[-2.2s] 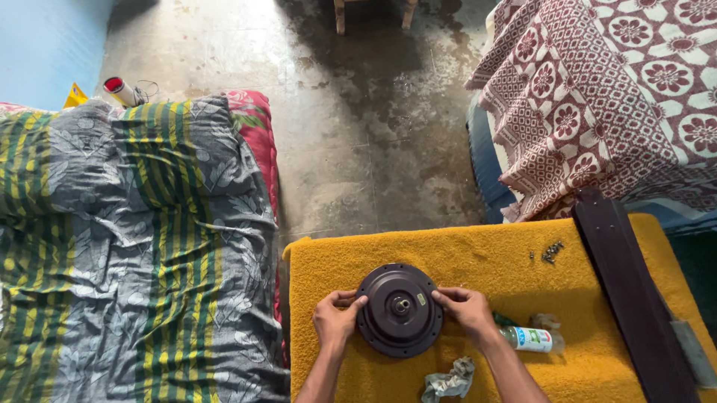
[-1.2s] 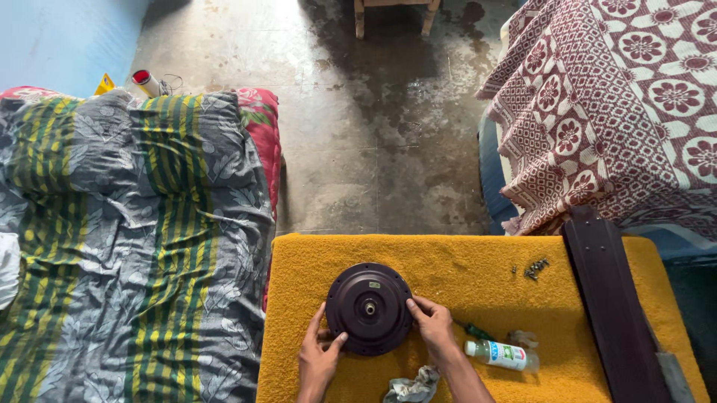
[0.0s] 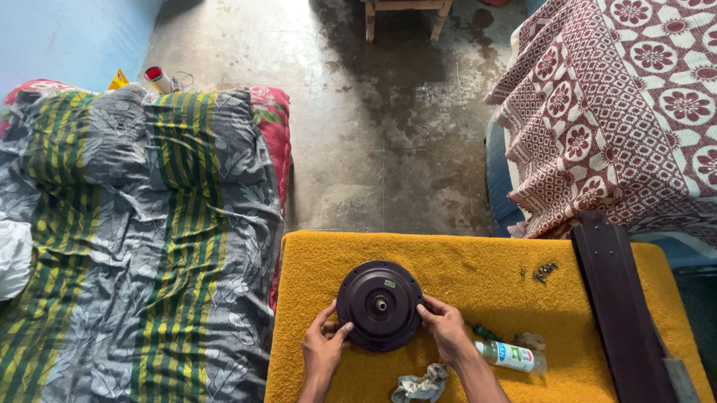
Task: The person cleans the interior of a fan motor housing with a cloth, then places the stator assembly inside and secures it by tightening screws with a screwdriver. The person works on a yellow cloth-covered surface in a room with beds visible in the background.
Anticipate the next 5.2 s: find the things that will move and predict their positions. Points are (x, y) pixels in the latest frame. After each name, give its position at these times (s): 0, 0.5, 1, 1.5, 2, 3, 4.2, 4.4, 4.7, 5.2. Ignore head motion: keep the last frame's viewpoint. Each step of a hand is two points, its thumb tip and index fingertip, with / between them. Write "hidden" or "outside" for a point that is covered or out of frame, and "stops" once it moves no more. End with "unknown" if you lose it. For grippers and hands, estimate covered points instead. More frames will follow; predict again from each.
left hand: (350, 328)/(332, 303) (351, 328)/(334, 302) (351, 327)/(335, 302) (352, 326)/(336, 302) (352, 328)/(335, 301) (347, 322)/(336, 303) (354, 328)/(337, 303) (371, 318)/(330, 292) (417, 315)/(358, 269) (406, 320)/(370, 269)
right hand: (420, 308)/(419, 296) (422, 310)/(420, 296) (423, 310)/(421, 296) (423, 309)/(421, 296) (423, 307)/(420, 294) (421, 320)/(422, 299) (423, 308)/(421, 297) (430, 306)/(426, 301) (488, 298)/(485, 296) (517, 275)/(523, 265)

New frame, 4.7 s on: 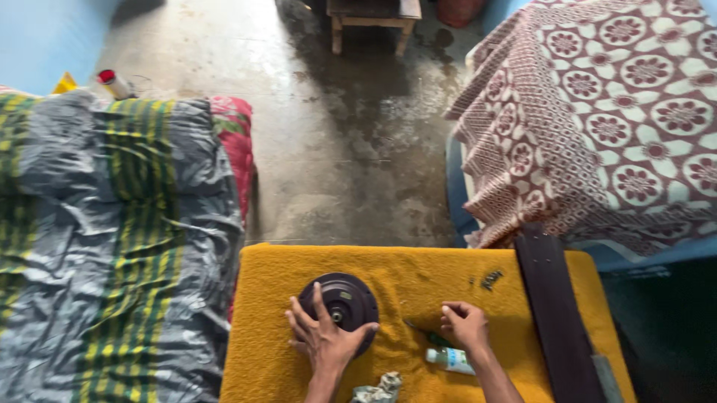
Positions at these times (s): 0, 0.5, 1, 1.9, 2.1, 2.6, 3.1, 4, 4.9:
small metal screw: hidden hidden (417, 281) (366, 278) (364, 278) (365, 280) (364, 279) (366, 282) (375, 298)
left hand: (374, 326)/(316, 281) (364, 331)/(330, 281) (361, 345)/(346, 280) (359, 346)/(346, 280) (360, 345)/(346, 280) (361, 345)/(347, 279) (361, 345)/(347, 279) (360, 345)/(348, 278) (343, 356)/(345, 273)
right hand: (444, 308)/(442, 305) (471, 285)/(476, 276) (421, 285)/(418, 279) (362, 284)/(364, 280) (359, 281)/(368, 275) (368, 285)/(364, 283) (368, 283)/(360, 282) (365, 287)/(365, 283) (432, 335)/(439, 332)

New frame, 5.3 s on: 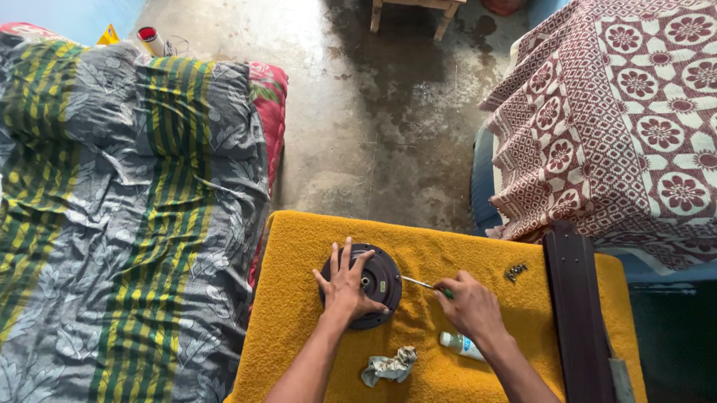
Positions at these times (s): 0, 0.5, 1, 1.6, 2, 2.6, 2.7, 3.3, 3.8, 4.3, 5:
green-handled screwdriver: (432, 288) (428, 279) (418, 272) (411, 274) (413, 273) (417, 276) stops
right hand: (437, 296)/(439, 291) (425, 285)/(429, 275) (417, 278)/(421, 269) (407, 274)/(421, 270) (417, 275)/(425, 271) (417, 276)/(435, 279) (413, 279)/(433, 273) (424, 273)/(419, 260) (428, 273)/(424, 265) (427, 270)/(429, 269) (410, 290)/(425, 268)

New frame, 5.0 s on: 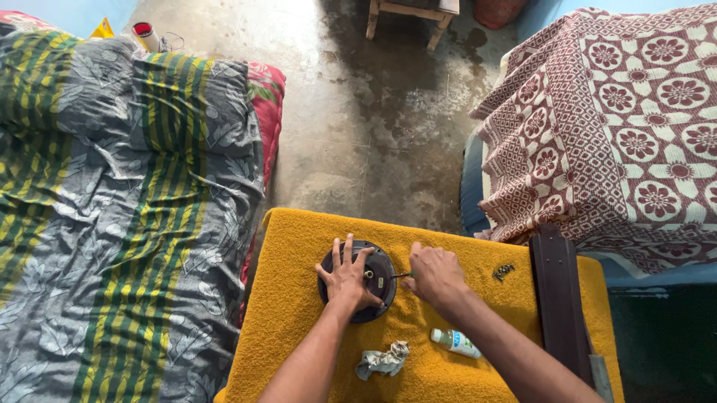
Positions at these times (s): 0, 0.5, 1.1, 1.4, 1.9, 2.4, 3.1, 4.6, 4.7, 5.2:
right hand: (407, 284)/(423, 264) (407, 288)/(423, 267) (421, 269)/(418, 258) (409, 277)/(418, 279) (414, 276)/(428, 278) (408, 277)/(423, 283) (425, 265)/(418, 262) (421, 272)/(424, 276) (414, 269)/(420, 271) (420, 274)/(429, 279)

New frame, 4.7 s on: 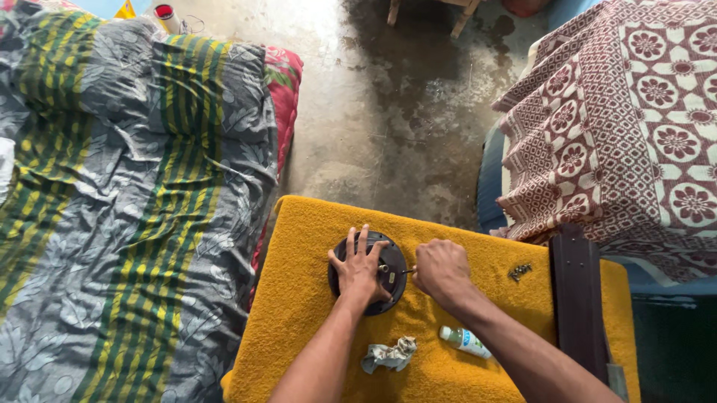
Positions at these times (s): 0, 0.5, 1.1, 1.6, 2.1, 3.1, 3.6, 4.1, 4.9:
green-handled screwdriver: (416, 270) (423, 273) (419, 276) (432, 283) (466, 320) (468, 318) (468, 318) (468, 318) hidden
small metal screw: hidden hidden hidden hidden hidden hidden (432, 276) (409, 296) (404, 274)
left hand: (385, 303)/(384, 243) (388, 304)/(385, 243) (385, 305)/(383, 244) (386, 305)/(381, 245) (396, 302)/(373, 246) (386, 291)/(341, 262) (388, 300)/(341, 254) (387, 297)/(351, 244) (387, 300)/(351, 248)
right hand: (424, 266)/(431, 268) (431, 272)/(439, 277) (422, 278)/(433, 272) (427, 280)/(435, 288) (457, 325)/(455, 313) (510, 278)/(516, 275) (431, 278)/(432, 272) (410, 295)/(408, 289) (406, 273)/(409, 272)

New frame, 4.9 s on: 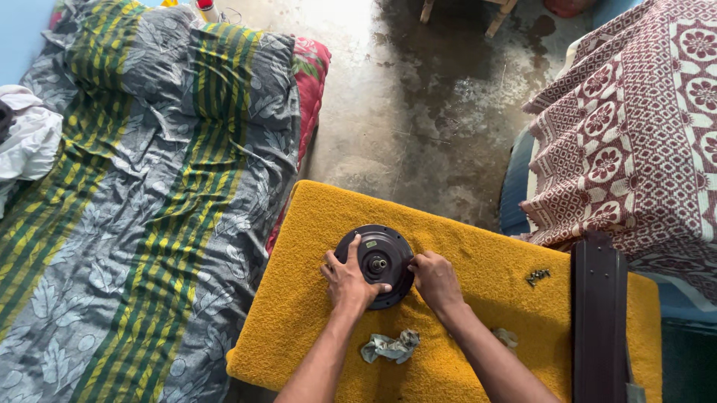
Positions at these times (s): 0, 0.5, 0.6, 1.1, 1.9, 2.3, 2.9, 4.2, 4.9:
green-handled screwdriver: hidden hidden hidden hidden hidden (452, 318) (455, 294) (418, 281) (416, 281)
right hand: (412, 266)/(415, 266) (416, 273)/(417, 270) (417, 276)/(417, 273) (411, 263)/(421, 274) (413, 273)/(427, 293) (462, 334)/(471, 319) (463, 304)/(467, 302) (422, 283)/(438, 296) (429, 288)/(435, 266)

